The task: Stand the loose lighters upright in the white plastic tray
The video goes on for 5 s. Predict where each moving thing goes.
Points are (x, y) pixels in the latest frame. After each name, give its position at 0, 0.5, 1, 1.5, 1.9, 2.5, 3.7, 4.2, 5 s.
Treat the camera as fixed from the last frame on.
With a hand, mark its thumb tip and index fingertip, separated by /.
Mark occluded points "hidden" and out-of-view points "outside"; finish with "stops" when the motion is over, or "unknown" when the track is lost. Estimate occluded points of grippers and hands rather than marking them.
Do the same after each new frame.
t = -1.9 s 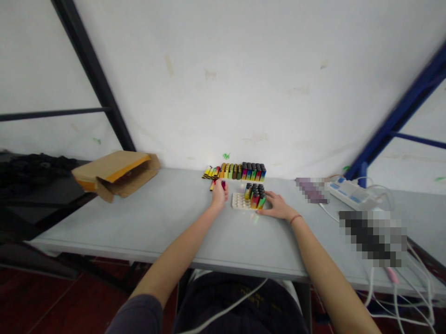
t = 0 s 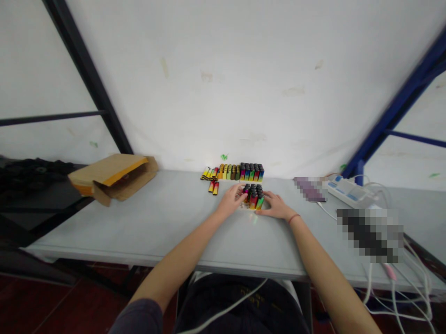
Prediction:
red and yellow lighter: (216, 188) (216, 186) (224, 191) (227, 186) (222, 186) (220, 185) (220, 184) (236, 189) (246, 198)
left hand: (247, 194)/(248, 188) (222, 187)/(220, 188) (223, 194)/(225, 192) (228, 188)/(228, 186) (228, 182)/(225, 189) (222, 183)/(221, 186) (224, 180)/(223, 182) (239, 186)/(242, 185) (248, 196)/(248, 192)

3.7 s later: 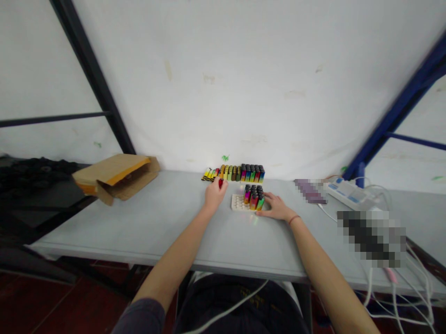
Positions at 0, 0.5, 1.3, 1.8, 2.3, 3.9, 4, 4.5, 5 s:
red and yellow lighter: (220, 185) (237, 190) (246, 199) stops
red and yellow lighter: (212, 187) (212, 187) (212, 187) (212, 186) (219, 186) hidden (218, 187) (219, 187) (238, 191)
left hand: (225, 181)/(224, 183) (240, 187)/(243, 186) (249, 197)/(249, 193) (218, 185)/(219, 182) (220, 188)/(222, 186) unknown

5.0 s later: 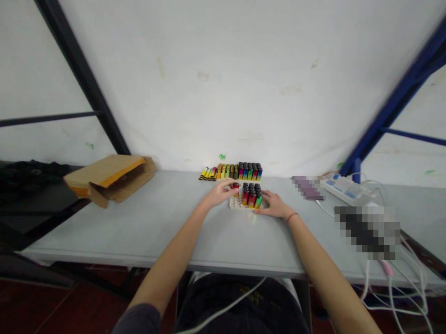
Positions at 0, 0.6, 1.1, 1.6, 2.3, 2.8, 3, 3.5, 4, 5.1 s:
red and yellow lighter: (236, 190) (244, 199) stops
silver and yellow lighter: hidden hidden hidden hidden hidden (202, 186) (213, 187) (215, 189) (220, 188) (220, 190)
silver and yellow lighter: hidden hidden hidden hidden hidden (197, 186) (208, 188) (210, 187) hidden (209, 188)
magenta and yellow lighter: hidden hidden hidden hidden (196, 173) (194, 186) (204, 188) stops
magenta and yellow lighter: hidden hidden hidden hidden (191, 174) (189, 186) (198, 188) stops
left hand: (240, 191)/(239, 187) (248, 202)/(246, 194) (212, 176)/(216, 171) (207, 178)/(207, 172) (206, 180)/(207, 174) (205, 197)/(205, 187) (214, 200)/(216, 190) (215, 194)/(217, 187) (221, 191)/(223, 189) (217, 178)/(222, 192)

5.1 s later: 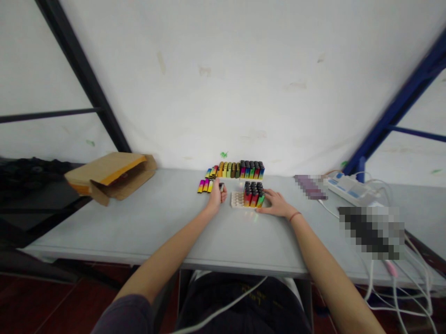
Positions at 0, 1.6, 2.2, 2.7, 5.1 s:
silver and yellow lighter: (222, 188) (222, 187) (240, 189) stops
left hand: (219, 176)/(224, 190) (221, 178)/(223, 184) (241, 186)/(242, 182) (214, 182)/(215, 184) (216, 177)/(221, 186)

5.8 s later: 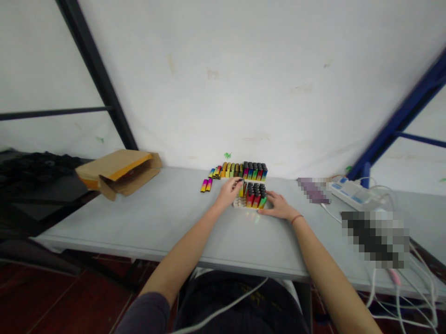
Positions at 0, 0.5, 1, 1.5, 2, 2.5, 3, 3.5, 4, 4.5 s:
magenta and yellow lighter: (209, 186) (209, 186) (209, 185) (229, 184) (228, 187) (224, 186) (222, 185) (223, 185) (240, 185) (245, 190)
left hand: (242, 182)/(243, 182) (245, 188)/(247, 184) (219, 185)/(219, 185) (228, 179)/(230, 185) (226, 172)/(232, 181) (222, 176)/(224, 186) (216, 175)/(223, 185) (220, 175)/(224, 185) (241, 180)/(241, 179) (245, 189)/(247, 181)

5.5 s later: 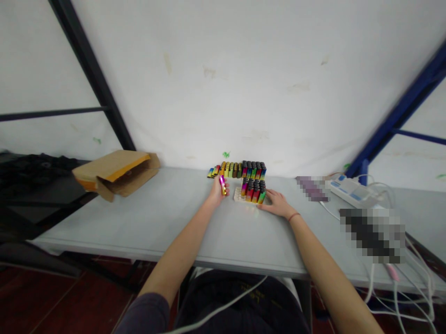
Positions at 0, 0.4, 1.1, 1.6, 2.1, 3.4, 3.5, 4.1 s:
magenta and yellow lighter: (223, 186) (225, 186) (223, 184) (220, 182) (240, 187) stops
red and yellow lighter: (217, 171) (217, 171) (217, 171) (217, 171) (217, 171) (216, 169) (216, 170) (224, 184)
left hand: (221, 171)/(226, 180) (222, 173)/(226, 187) (219, 176)/(223, 185) (215, 175)/(222, 183) (241, 182)/(240, 181) (218, 170)/(215, 176) (217, 170)/(215, 175) (226, 174)/(223, 179)

